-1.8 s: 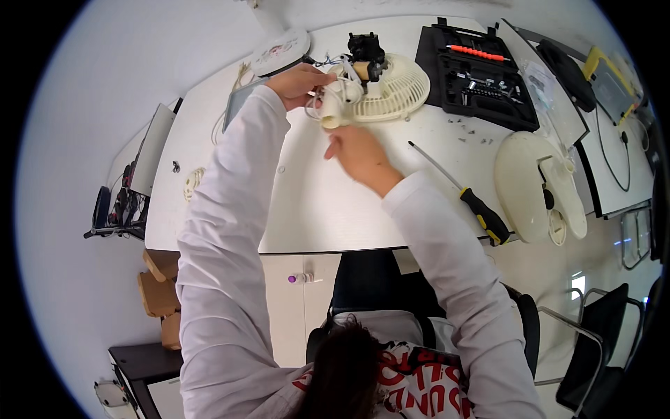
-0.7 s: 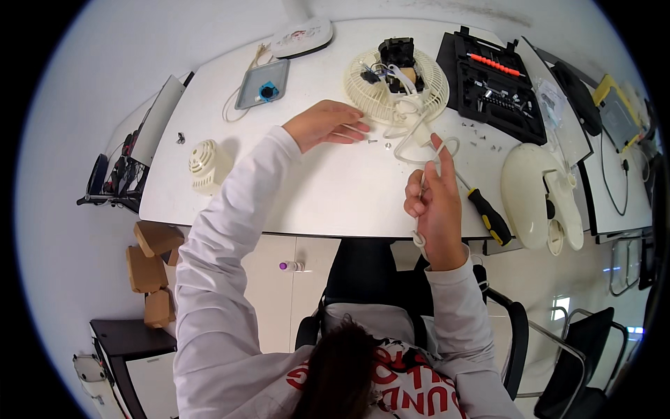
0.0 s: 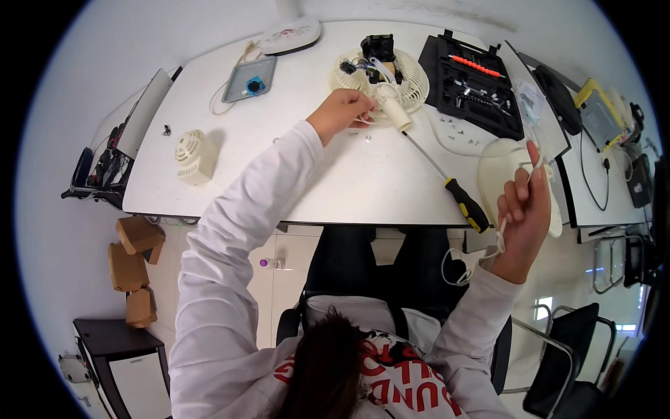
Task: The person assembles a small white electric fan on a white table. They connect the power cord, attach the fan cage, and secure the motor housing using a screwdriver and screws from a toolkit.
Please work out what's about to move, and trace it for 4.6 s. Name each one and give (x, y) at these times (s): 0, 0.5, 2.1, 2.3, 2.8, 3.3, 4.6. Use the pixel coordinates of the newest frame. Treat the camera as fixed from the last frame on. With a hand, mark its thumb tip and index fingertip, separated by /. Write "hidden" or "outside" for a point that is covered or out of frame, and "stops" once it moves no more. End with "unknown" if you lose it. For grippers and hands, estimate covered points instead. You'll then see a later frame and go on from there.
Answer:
white fan head with cage and motor: (380, 76) (384, 76) (382, 75) (381, 72) (382, 79) (366, 71) (379, 80)
white power cord: (500, 168) (392, 206) (397, 213) (387, 212) (352, 196) (430, 194) (495, 197)
left hand: (373, 101)/(374, 110) (377, 72)/(383, 90) (397, 69)/(411, 82) (398, 71)/(412, 81) (391, 102)/(380, 87) (428, 78)/(426, 70) (378, 110)/(371, 98)
right hand: (541, 166)/(527, 141) (415, 287)/(414, 253) (421, 296)/(410, 273) (434, 284)/(405, 279) (400, 246)/(361, 242) (427, 267)/(402, 266) unknown

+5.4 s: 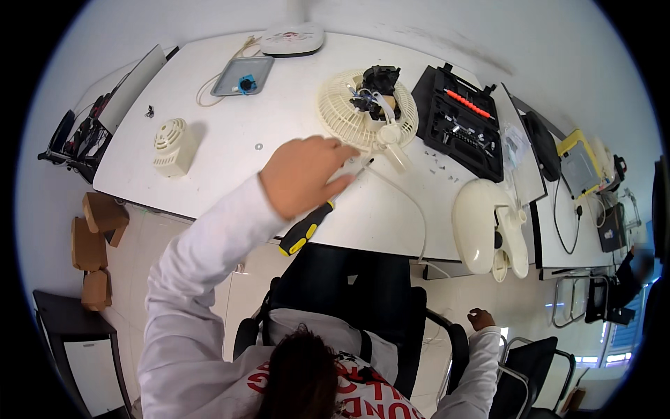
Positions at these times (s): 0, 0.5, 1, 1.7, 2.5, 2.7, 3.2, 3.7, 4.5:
white fan head with cage and motor: (370, 106) (370, 106) (367, 109) (368, 111) (371, 114) (371, 115) (370, 115) (367, 113) (370, 92)
white power cord: (417, 206) (394, 182) stops
black and yellow screwdriver: (322, 209) (321, 206) (322, 205) (325, 204) (328, 214) (303, 215) (259, 151) (265, 128) (258, 147)
left hand: (347, 179)/(353, 156) (318, 229)/(316, 204) (318, 234)/(331, 208) (317, 228)/(334, 206) (321, 229)/(321, 207) (293, 227)/(293, 204) (257, 161)/(250, 146) (285, 140)/(285, 121) (383, 136)/(393, 118)
right hand: (469, 314)/(470, 315) (415, 204)/(424, 183) (397, 172)/(409, 164) (419, 151)/(414, 148) (413, 134)/(412, 139) (421, 132)/(413, 142) (432, 134)/(408, 144) (428, 139)/(397, 144) (418, 130)/(392, 128)

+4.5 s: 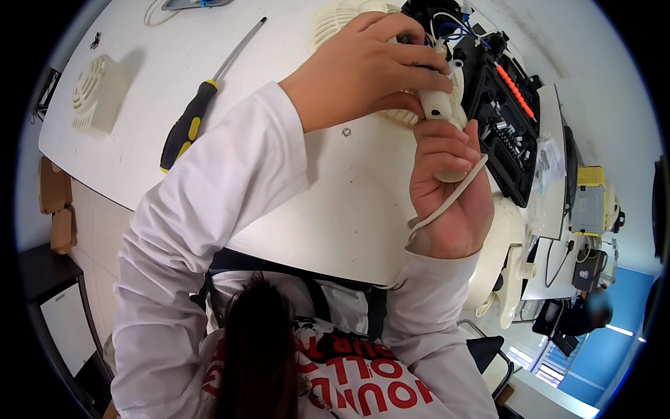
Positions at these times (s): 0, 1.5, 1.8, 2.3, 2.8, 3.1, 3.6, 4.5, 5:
white fan head with cage and motor: (414, 37) (387, 37) (384, 37) (393, 35) (422, 53) (428, 60) (428, 61) (429, 66) (430, 67)
white power cord: (448, 201) (448, 201) (448, 201) (448, 201) (448, 201) (385, 168) (384, 169) (370, 127) (389, 134)
left hand: (411, 109)/(438, 89) (396, 141)/(426, 115) (388, 134)/(421, 114) (394, 114)/(411, 98) (372, 151)/(415, 113) (383, 152)/(440, 124) (378, 153)/(429, 118) (386, 139)/(385, 127) (388, 140)/(392, 128)
right hand: (470, 124)/(434, 108) (418, 159)/(451, 128) (416, 167)/(441, 128) (400, 178)/(427, 133) (393, 174)/(416, 156) (401, 172)/(407, 159) (408, 171)/(411, 158) (393, 171)/(418, 152) (407, 178)/(410, 162)

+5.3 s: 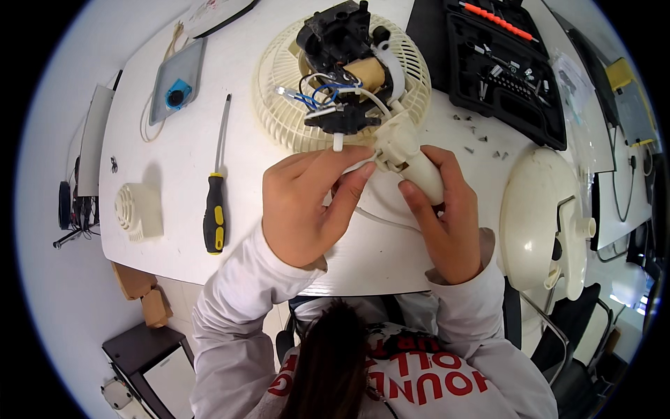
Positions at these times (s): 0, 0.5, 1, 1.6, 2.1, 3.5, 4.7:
white fan head with cage and motor: (345, 84) (360, 80) (383, 70) (406, 78) (372, 94) (376, 92) (347, 109)
white power cord: (354, 168) (342, 204) (390, 216) stops
left hand: (363, 170)/(366, 153) (360, 183)/(395, 151) (334, 126)/(352, 67) (359, 146)/(259, 75) (361, 190)/(385, 144) (378, 184)/(411, 160) (413, 228)/(407, 174)
right hand: (402, 184)/(413, 154) (386, 207)/(415, 167) (395, 222)/(438, 153) (388, 241)/(414, 180) (383, 234)/(407, 179) (421, 210)/(403, 201) (477, 154)/(441, 165)

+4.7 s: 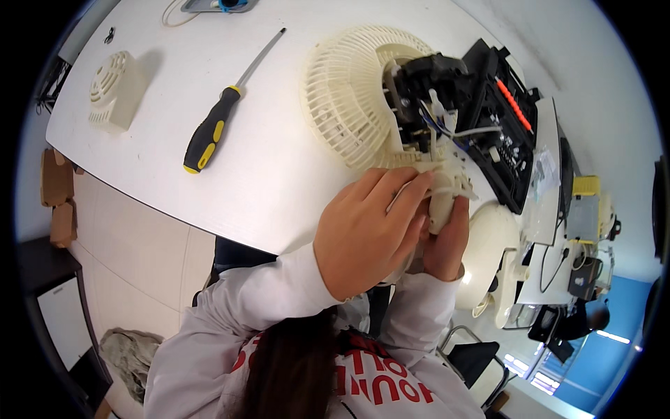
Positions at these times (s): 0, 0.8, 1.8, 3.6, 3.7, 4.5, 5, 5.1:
white fan head with cage and motor: (389, 103) (394, 103) (397, 105) (429, 82) (424, 80) (396, 58) stops
small white plastic knob: hidden hidden hidden (324, 119) (324, 119) (324, 119) (329, 113) (336, 110)
left hand: (408, 221)/(429, 174) (368, 207)/(393, 154) (367, 207)/(390, 153) (376, 229)/(395, 203) (376, 227)/(394, 202) (319, 164)/(325, 121) (321, 126)/(326, 107) (328, 124)/(331, 100)
right hand: (464, 187)/(432, 183) (408, 211)/(448, 165) (470, 194)/(432, 186) (506, 145)/(459, 137) (501, 142)/(455, 134) (464, 170)/(477, 150) (449, 217)/(467, 193) (445, 217)/(462, 194)

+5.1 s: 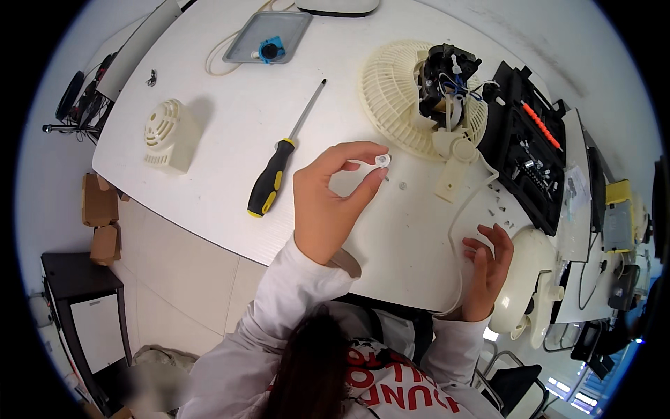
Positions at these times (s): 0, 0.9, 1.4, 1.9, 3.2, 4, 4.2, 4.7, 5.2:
small white plastic knob: (382, 160) (349, 145) (358, 176) (352, 173) hidden (361, 160) stops
small metal socket wrench: hidden hidden (557, 184) (557, 184) (568, 175) (574, 148) (518, 69) (435, 82) (447, 91)
left hand: (376, 172)/(377, 151) (349, 150)/(361, 143) (349, 187)/(351, 169) (338, 187)/(344, 165) (320, 176)/(331, 164) (367, 236)/(394, 216) (376, 274)/(402, 248) (351, 283)/(367, 249) (343, 253)/(357, 244)
right hand: (482, 247)/(497, 223) (472, 250)/(480, 230) (482, 301)/(491, 273) (580, 232)/(582, 214) (571, 179)/(556, 167) (580, 154)/(569, 139) (533, 93)/(518, 67) (464, 99)/(447, 75) (469, 107)/(455, 84)

